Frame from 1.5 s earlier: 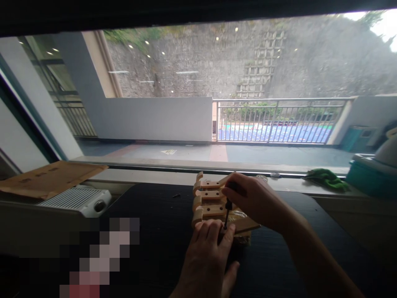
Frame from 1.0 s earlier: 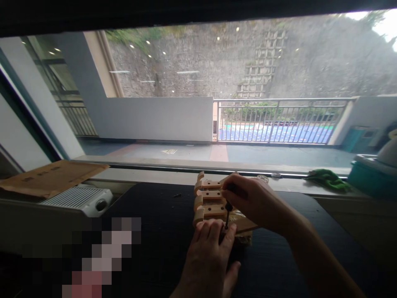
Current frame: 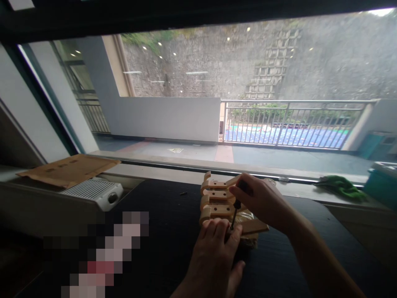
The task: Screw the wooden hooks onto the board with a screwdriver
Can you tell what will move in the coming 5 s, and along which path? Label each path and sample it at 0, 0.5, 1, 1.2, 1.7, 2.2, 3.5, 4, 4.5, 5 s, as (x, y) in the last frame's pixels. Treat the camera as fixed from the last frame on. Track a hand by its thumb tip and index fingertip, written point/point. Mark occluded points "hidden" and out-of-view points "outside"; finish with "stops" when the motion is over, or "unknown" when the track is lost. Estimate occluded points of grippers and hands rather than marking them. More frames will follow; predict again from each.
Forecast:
small black screwdriver: (236, 208) (235, 207) (235, 208) (236, 207) (237, 207) (241, 211) (233, 217) stops
left hand: (243, 263)/(244, 228) (245, 266)/(244, 228) (246, 265)/(244, 227) (246, 264)/(244, 227) (246, 263)/(244, 227) (235, 258)/(236, 231) (233, 260)/(236, 232) (231, 261)/(237, 233) stops
right hand: (232, 188)/(239, 194) (231, 190)/(238, 195) (232, 190)/(234, 194) (231, 187)/(238, 193) (233, 188)/(238, 193) (246, 211)/(245, 211) (238, 210)/(232, 207) (235, 206)/(236, 206) (230, 203)/(235, 206) (234, 202)/(237, 208)

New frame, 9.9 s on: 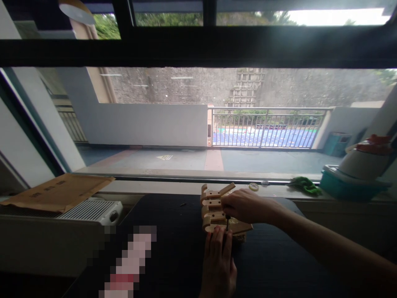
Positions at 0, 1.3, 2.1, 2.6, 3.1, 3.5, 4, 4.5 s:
small black screwdriver: (228, 219) hidden hidden hidden hidden outside outside outside
wooden board with hooks: (220, 214) (221, 217) (217, 211) (222, 227) outside outside outside (233, 297)
left hand: (227, 256)/(231, 232) (228, 254)/(233, 231) (224, 233)/(231, 224) (227, 258)/(240, 247) outside outside outside outside

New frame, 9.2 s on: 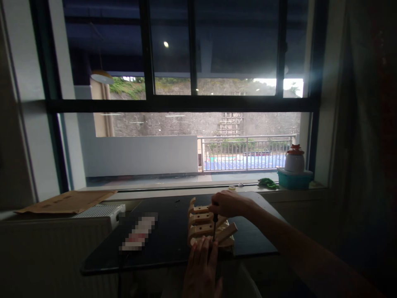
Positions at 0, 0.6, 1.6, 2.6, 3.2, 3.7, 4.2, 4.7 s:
left hand: (211, 277)/(217, 243) (212, 277)/(218, 242) (213, 277)/(217, 243) (210, 277)/(217, 243) (208, 276)/(216, 243) (207, 274)/(216, 242) (208, 273)/(216, 242) (219, 279)/(219, 239)

